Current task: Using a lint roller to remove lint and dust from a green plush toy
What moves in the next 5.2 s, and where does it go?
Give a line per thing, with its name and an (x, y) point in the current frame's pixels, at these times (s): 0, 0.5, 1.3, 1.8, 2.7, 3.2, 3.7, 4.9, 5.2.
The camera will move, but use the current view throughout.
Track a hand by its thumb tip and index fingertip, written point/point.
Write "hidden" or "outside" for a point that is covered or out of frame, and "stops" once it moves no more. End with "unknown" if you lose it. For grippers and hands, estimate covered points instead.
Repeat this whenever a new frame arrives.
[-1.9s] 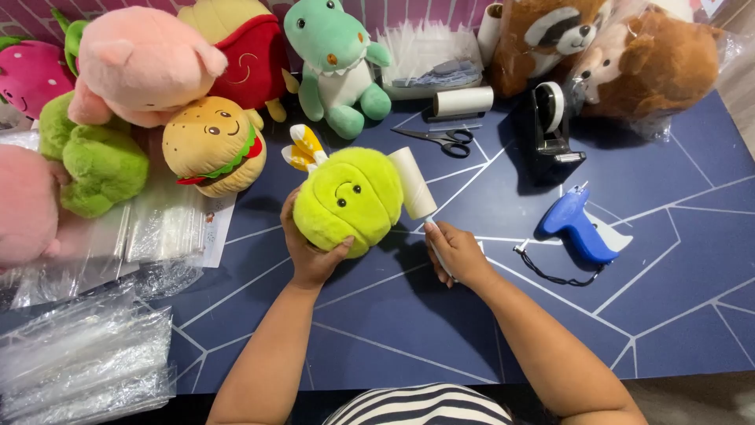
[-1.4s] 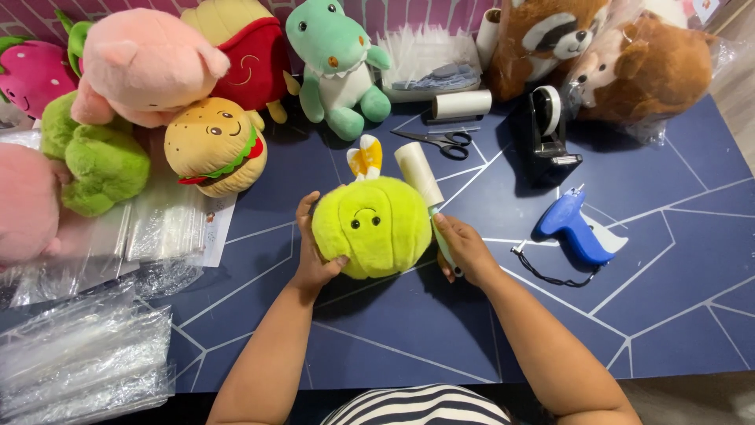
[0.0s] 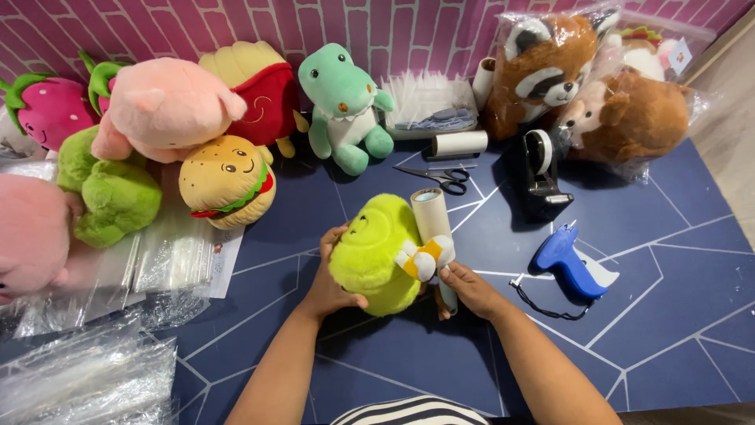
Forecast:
lime green smiling plush with yellow shoes: (377, 254) (386, 250) (399, 267) (395, 266) (393, 264) (391, 262) (393, 264) (392, 260) (393, 257)
white lint roller with light blue handle: (432, 220) (447, 210) (450, 237) (453, 263) (452, 234) (449, 305) (447, 228) (450, 256) (448, 281)
left hand: (367, 311)/(346, 227) (368, 288)/(351, 235) (387, 300)/(370, 242) (380, 292)/(370, 245) (381, 288)/(365, 242) stops
right hand: (441, 266)/(419, 271) (463, 246)/(444, 234) (490, 242)/(470, 258) (496, 239)/(504, 270) (487, 231)/(488, 264) (481, 258)/(495, 281) (482, 227)/(477, 260) (501, 243)/(501, 267) (498, 251)/(500, 269)

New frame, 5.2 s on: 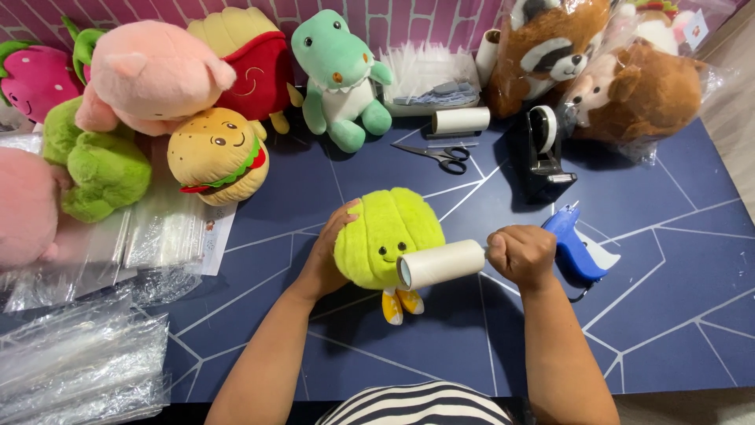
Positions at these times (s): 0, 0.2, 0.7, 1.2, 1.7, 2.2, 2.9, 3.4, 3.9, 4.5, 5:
white lint roller with light blue handle: (445, 263) (435, 274) (413, 263) (435, 245) (416, 269) (418, 261) (394, 285) (395, 292) (404, 281) (418, 260) (414, 281)
right hand: (496, 233)/(498, 252) (480, 239)/(490, 256) (469, 243)/(471, 260) (491, 238)/(482, 252) (471, 242)/(478, 261) (474, 251)/(470, 259) (442, 259)/(456, 267) (441, 257)/(461, 270) (455, 246)/(469, 265) (473, 237)/(475, 257) (461, 242)/(471, 266)

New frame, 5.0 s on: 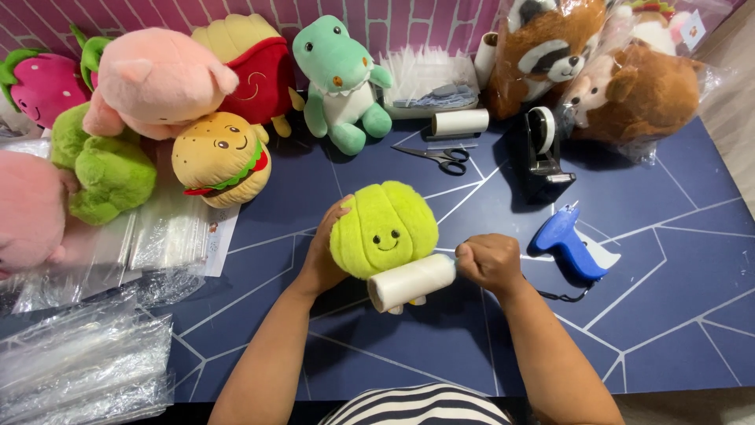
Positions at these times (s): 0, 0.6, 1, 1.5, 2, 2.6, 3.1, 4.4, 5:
white lint roller with light blue handle: (415, 281) (432, 253) (443, 244) (438, 203) (438, 251) (444, 187) (440, 210) (436, 202) (428, 269)
left hand: (374, 258)/(350, 212) (373, 256)/(346, 208) (371, 259)/(346, 209) (378, 265)/(357, 216) (368, 262)/(352, 208) (376, 274)/(359, 220) (362, 252)/(347, 207) (370, 259)/(341, 210) (358, 259)/(347, 209)
right hand: (462, 241)/(472, 266) (474, 226)/(468, 253) (482, 224)/(474, 251) (469, 212)/(458, 249) (464, 227)/(460, 255) (473, 207)/(457, 245) (463, 220)/(455, 250) (463, 217)/(451, 251) (466, 234)/(465, 256)

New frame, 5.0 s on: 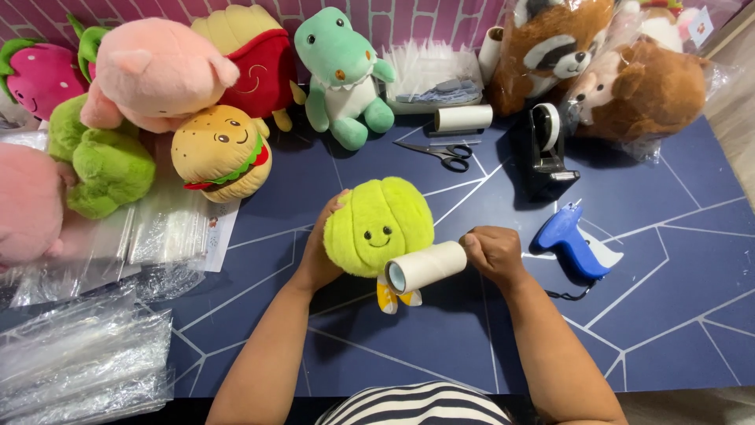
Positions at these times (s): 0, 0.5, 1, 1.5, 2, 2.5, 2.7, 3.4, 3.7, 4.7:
lime green smiling plush with yellow shoes: (379, 227) (391, 233) (388, 230) (400, 238) (400, 240) (398, 237) (398, 238) (390, 223) (395, 226) (387, 220)
white lint roller with light blue handle: (429, 266) (446, 204) (438, 256) (459, 196) (440, 227) (431, 262) (442, 223) (403, 279) (415, 252) (399, 276)
left hand: (359, 255)/(349, 205) (378, 255)/(360, 215) (376, 254)/(358, 211) (382, 262)/(380, 229) (378, 257)/(382, 231) (376, 256)/(378, 227) (377, 255)/(379, 226) (372, 246)/(357, 209) (373, 247)/(366, 214) (373, 246)/(351, 204)
right hand: (469, 231)/(468, 253) (488, 210)/(476, 235) (482, 228)/(486, 251) (506, 209)/(496, 228) (493, 220)/(492, 240) (484, 239)/(477, 249) (494, 222)/(488, 234) (448, 252)/(457, 257) (468, 246)/(461, 247) (446, 252)/(452, 257)

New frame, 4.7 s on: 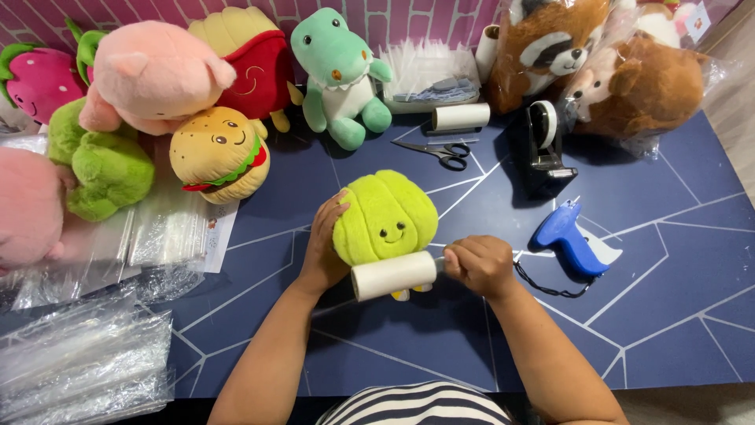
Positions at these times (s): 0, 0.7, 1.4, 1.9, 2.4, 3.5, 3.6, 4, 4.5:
white lint roller with light blue handle: (398, 275) (440, 208) (406, 267) (449, 225) (439, 218) (391, 279) (389, 283) (453, 215) (440, 209)
left hand: (371, 246)/(348, 204) (375, 250)/(356, 211) (373, 246)/(349, 208) (374, 247)/(349, 208) (372, 248)/(347, 207) (374, 251)/(351, 210) (372, 248)/(347, 208) (373, 250)/(352, 212) (373, 254)/(360, 222)
right hand: (444, 251)/(450, 255) (488, 216)/(479, 235) (449, 242)/(456, 250) (495, 222)/(480, 244) (475, 215)/(469, 241) (433, 259)/(445, 258) (429, 259)/(445, 262) (496, 219)/(484, 243) (477, 212)/(477, 232)

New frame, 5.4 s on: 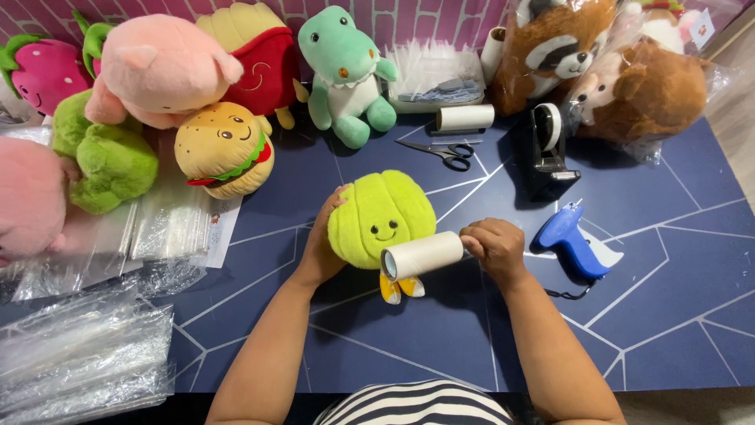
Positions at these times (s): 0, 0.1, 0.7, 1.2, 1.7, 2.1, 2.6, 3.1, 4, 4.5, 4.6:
lime green smiling plush with yellow shoes: (381, 220) (379, 217) (382, 217) (380, 208) (374, 206) (384, 209) (383, 209) (374, 209) (381, 211) stops
white lint roller with light blue handle: (426, 255) (420, 256) (395, 283) (399, 255) (421, 230) (430, 203) (374, 246) (421, 195) (427, 196) (387, 251) (402, 233)
left hand: (370, 244)/(346, 205) (370, 242)/(343, 202) (373, 245)/(345, 203) (367, 237)/(357, 208) (378, 244)/(347, 218) (376, 246)/(346, 197) (383, 250)/(342, 209) (377, 247)/(344, 210) (384, 250)/(357, 228) stops
right hand: (458, 238)/(461, 238) (453, 238)/(459, 240) (429, 266)/(443, 259) (440, 253)/(450, 248) (462, 230)/(458, 242) (466, 226)/(453, 225) (411, 259)/(421, 244) (450, 225)/(462, 219) (459, 221)/(472, 219) (429, 256)/(442, 244) (441, 244)/(452, 236)

